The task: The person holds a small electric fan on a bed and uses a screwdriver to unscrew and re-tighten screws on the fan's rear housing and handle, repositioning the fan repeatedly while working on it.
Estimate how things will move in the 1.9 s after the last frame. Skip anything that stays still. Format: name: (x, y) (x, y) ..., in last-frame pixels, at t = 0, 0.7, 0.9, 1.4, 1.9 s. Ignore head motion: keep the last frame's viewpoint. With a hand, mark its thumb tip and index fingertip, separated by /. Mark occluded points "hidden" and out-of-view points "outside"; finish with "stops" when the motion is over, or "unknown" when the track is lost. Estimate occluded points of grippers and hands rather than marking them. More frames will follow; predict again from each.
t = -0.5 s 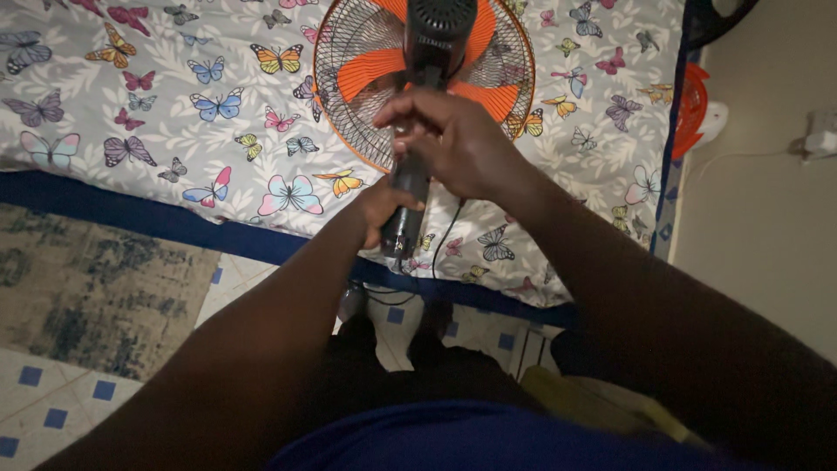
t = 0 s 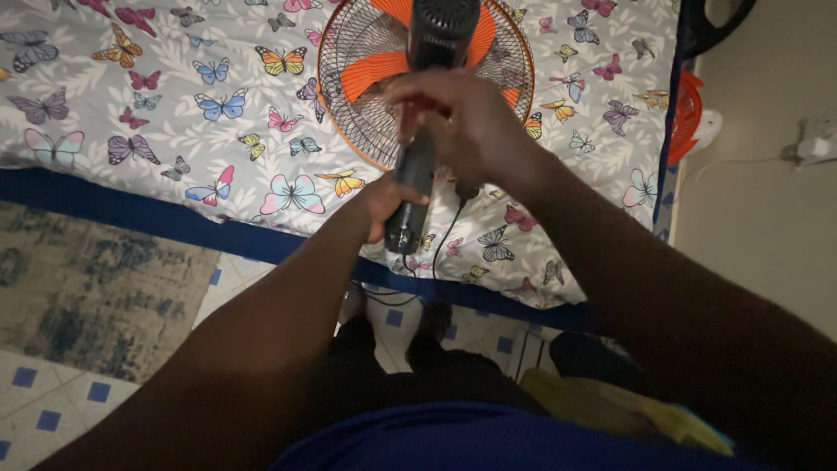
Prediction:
red-handled screwdriver: (411, 120) (424, 113) stops
right hand: (411, 126)/(392, 104) (421, 113)/(417, 99) (421, 112)/(416, 103) (405, 124)/(403, 93) (415, 127)/(430, 83)

